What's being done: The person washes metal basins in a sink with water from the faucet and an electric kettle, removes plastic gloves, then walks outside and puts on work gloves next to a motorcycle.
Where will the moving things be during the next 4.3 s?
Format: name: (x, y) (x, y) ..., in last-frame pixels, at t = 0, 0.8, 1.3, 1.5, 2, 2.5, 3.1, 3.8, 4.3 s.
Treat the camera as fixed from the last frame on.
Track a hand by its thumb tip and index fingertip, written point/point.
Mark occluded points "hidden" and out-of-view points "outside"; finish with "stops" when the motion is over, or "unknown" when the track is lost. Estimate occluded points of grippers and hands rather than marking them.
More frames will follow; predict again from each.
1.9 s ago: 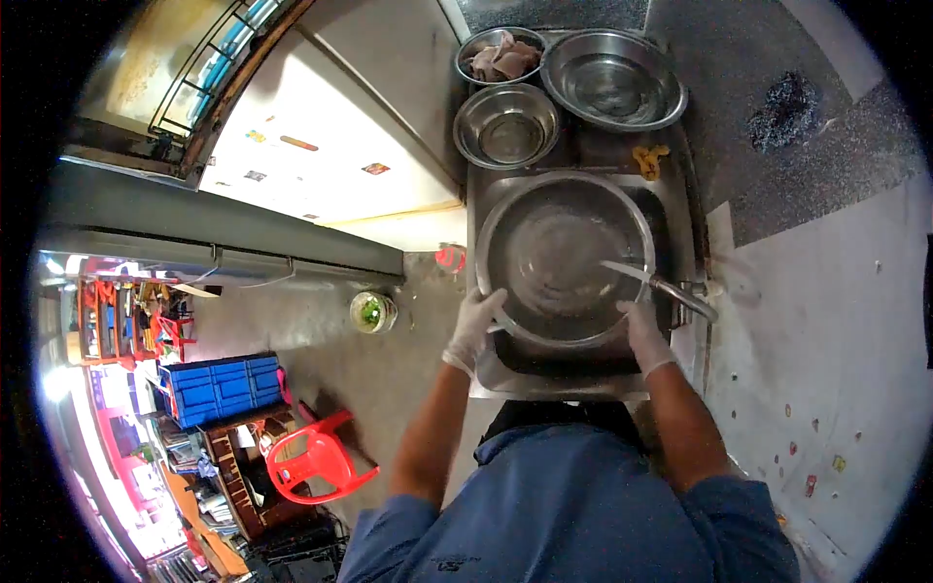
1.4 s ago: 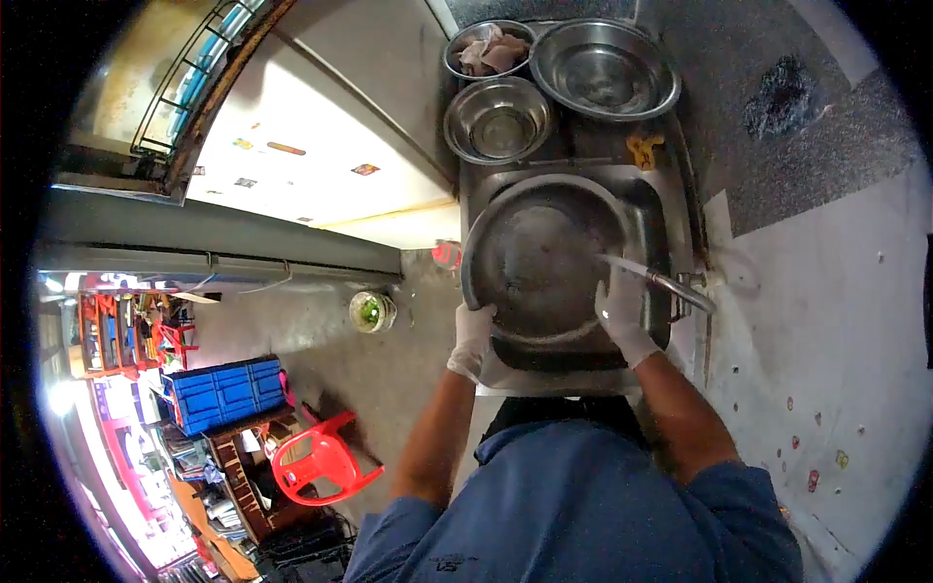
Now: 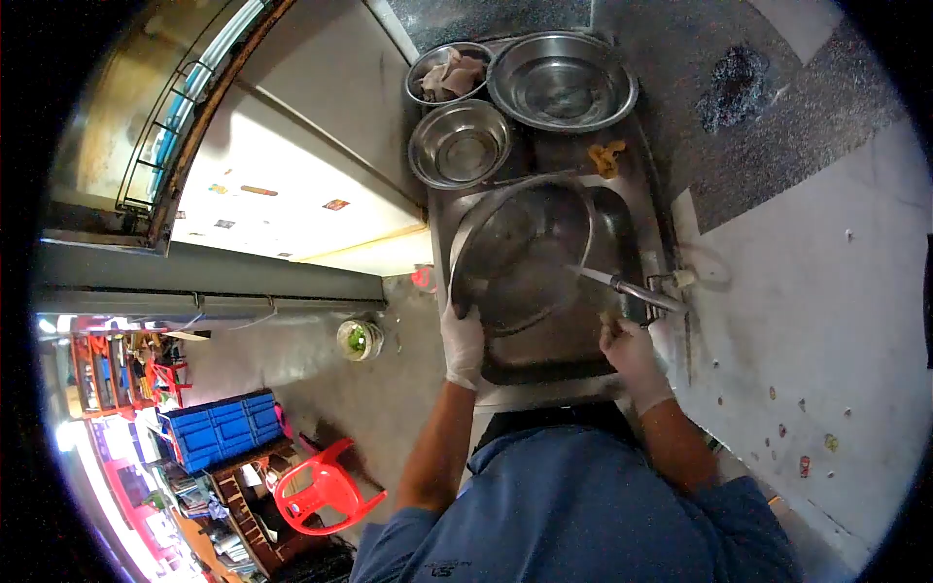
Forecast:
large steel basin: (522, 257) (519, 244) (515, 240) (505, 240) (521, 280) (560, 289) (549, 285) (544, 283) (541, 280)
left hand: (473, 306)/(466, 287) (441, 309)/(413, 276) (428, 308)/(377, 280) (423, 309)/(379, 280) (483, 336)/(486, 335) (452, 335)/(457, 324) (183, 286)/(167, 259) (232, 376)/(196, 308) (412, 384)/(415, 364)
right hand: (623, 317)/(616, 311) (624, 342)/(613, 329) (610, 341)/(598, 328) (606, 343)/(596, 330) (584, 330)/(582, 330) (594, 337)/(597, 336) (593, 335)/(596, 327) (587, 334)/(583, 331) (581, 335)/(581, 328)

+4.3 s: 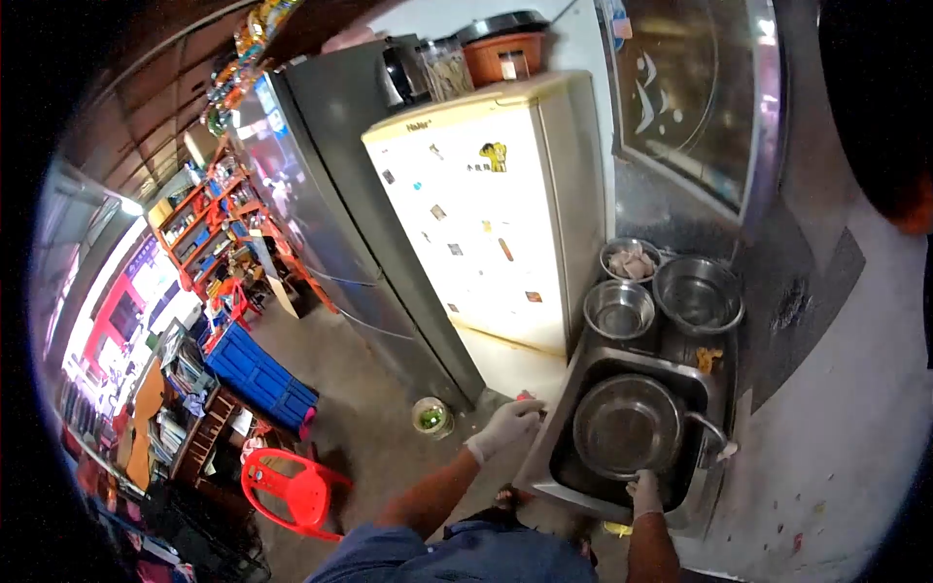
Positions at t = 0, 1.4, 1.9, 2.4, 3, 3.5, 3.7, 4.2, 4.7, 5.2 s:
steel electric kettle: (401, 76) (371, 88) (384, 82) (360, 71) (561, 377) (613, 495) (614, 495) (609, 476) (610, 489) (612, 482)
small wooden-handled knife: (658, 331) (658, 331) (658, 331) (658, 331) (658, 331) (658, 331) (658, 331) (660, 327) (653, 348) (628, 423)
left hand: (535, 413)/(543, 404) (420, 432)/(427, 424) (413, 417)/(416, 419) (406, 443)/(408, 444) (442, 443)/(442, 439) (567, 374)/(572, 375) (625, 354)/(629, 347) (665, 346)/(664, 333) (649, 368)/(649, 365) (606, 432)/(611, 431)
right hand: (639, 471)/(639, 470) (367, 75)/(387, 60) (377, 61)/(395, 58) (359, 48)/(365, 61) (570, 396)/(577, 404) (623, 493)/(634, 500) (622, 495)/(635, 497) (619, 480)/(623, 486) (619, 489)/(625, 498) (620, 479)/(628, 487)

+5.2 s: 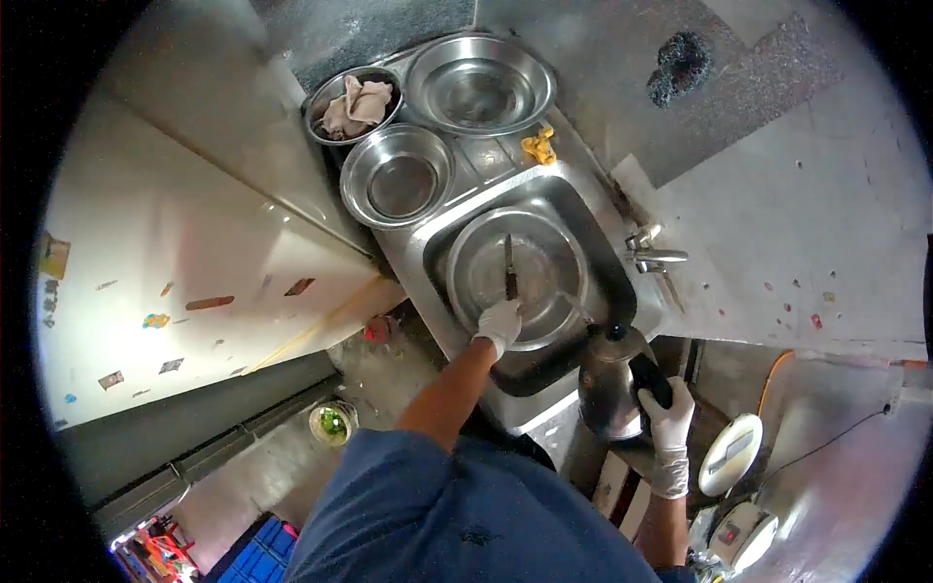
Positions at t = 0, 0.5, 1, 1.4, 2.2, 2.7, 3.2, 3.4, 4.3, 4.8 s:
steel electric kettle: (618, 383) (602, 382) (590, 351) (597, 373) (606, 397) (622, 400) hidden hidden hidden hidden
left hand: (517, 314)/(519, 307) (460, 321)/(466, 311) (454, 328)/(460, 320) (452, 327)/(458, 320) (425, 357)/(431, 349) (375, 464)/(378, 457) (348, 480)/(352, 477) (349, 480)/(355, 476) unknown
right hand: (645, 392)/(658, 391) (630, 385)/(642, 382) (618, 356)/(628, 341) (625, 377)/(636, 368) (637, 399)/(645, 393) (679, 411)/(691, 412) unknown

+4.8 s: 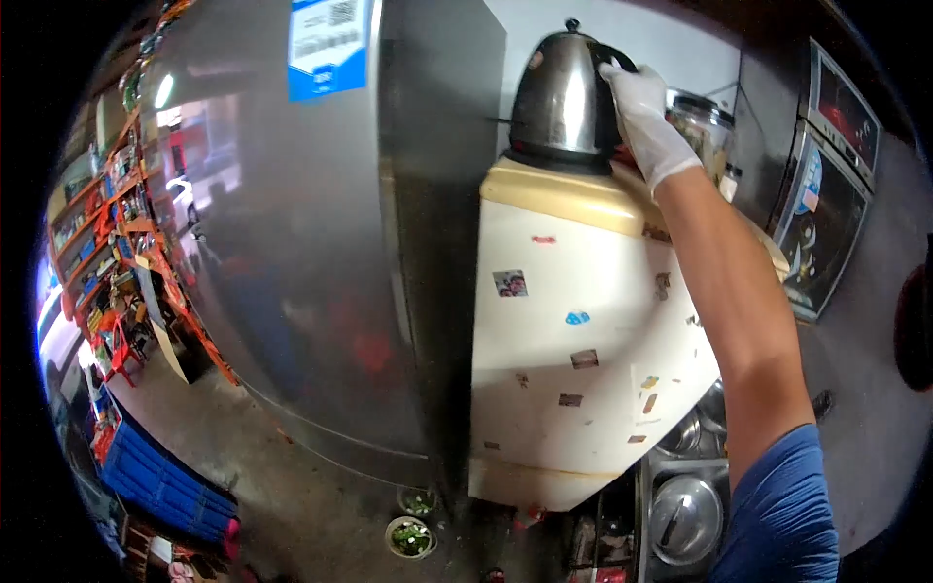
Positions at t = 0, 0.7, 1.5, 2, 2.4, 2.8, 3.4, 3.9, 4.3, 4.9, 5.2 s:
small wooden-handled knife: (673, 522) (673, 522) (688, 515) (679, 522) (682, 512) (674, 525) (680, 523) (707, 518) (713, 516) (717, 535) (724, 540)

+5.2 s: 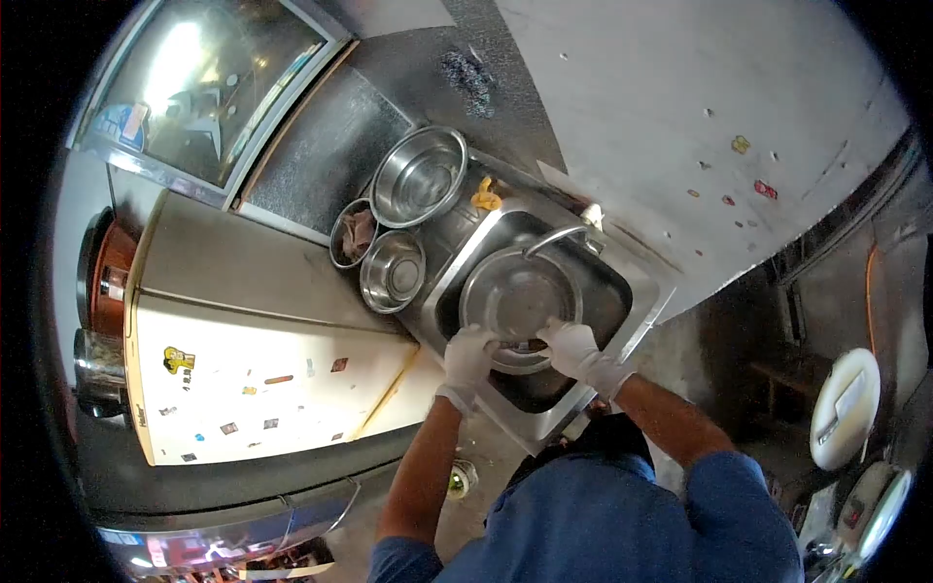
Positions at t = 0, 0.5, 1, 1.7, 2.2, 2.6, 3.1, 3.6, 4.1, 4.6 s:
small wooden-handled knife: (525, 345) (516, 347) (518, 409) outside outside outside outside outside outside hidden
left hand: (495, 343)/(493, 342) (493, 352)/(493, 348) (479, 413)/(487, 399) (620, 530)/(627, 529) outside outside outside outside outside outside
right hand: (548, 351)/(548, 341) (506, 346)/(505, 340) (511, 402)/(512, 393) outside outside outside outside outside outside outside

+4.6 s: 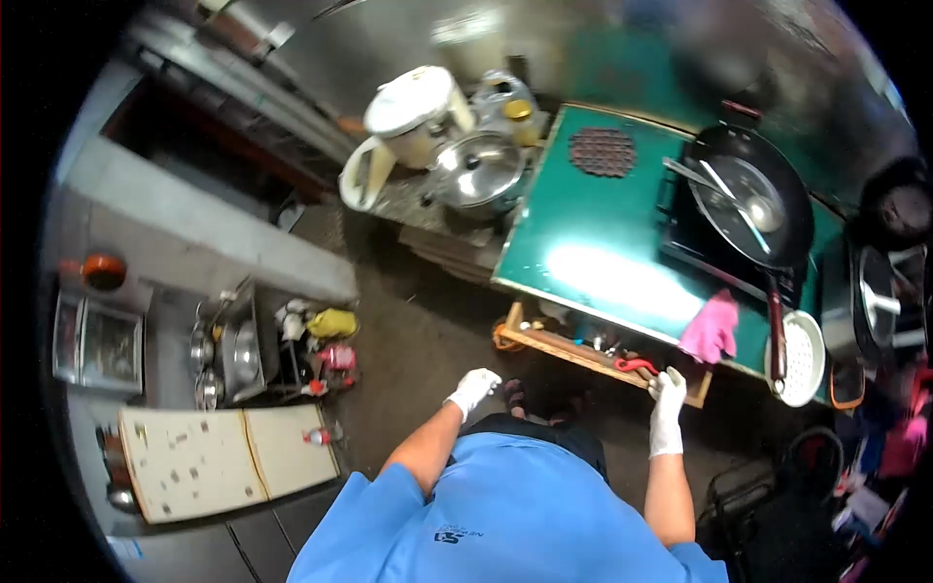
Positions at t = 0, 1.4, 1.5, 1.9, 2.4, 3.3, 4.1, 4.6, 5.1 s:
large steel basin: (245, 351) (245, 351) (245, 351) (245, 351) (248, 354) (231, 352) (232, 358) (218, 359) (226, 361)
left hand: (494, 378)/(499, 383) (326, 427)/(330, 426) (310, 424)/(315, 424) (307, 427)/(311, 425) (285, 423)/(289, 419) (238, 394)/(241, 393) (205, 377)/(210, 378) (203, 368)/(206, 370) (206, 389)/(211, 388)
right hand: (662, 373)/(668, 367) (363, 307)/(363, 306) (317, 304)/(317, 304) (256, 326)/(258, 326) (258, 333)/(262, 330) (237, 327)/(239, 326) (256, 328)/(258, 332) (237, 339)/(239, 339) (236, 332)/(240, 332)

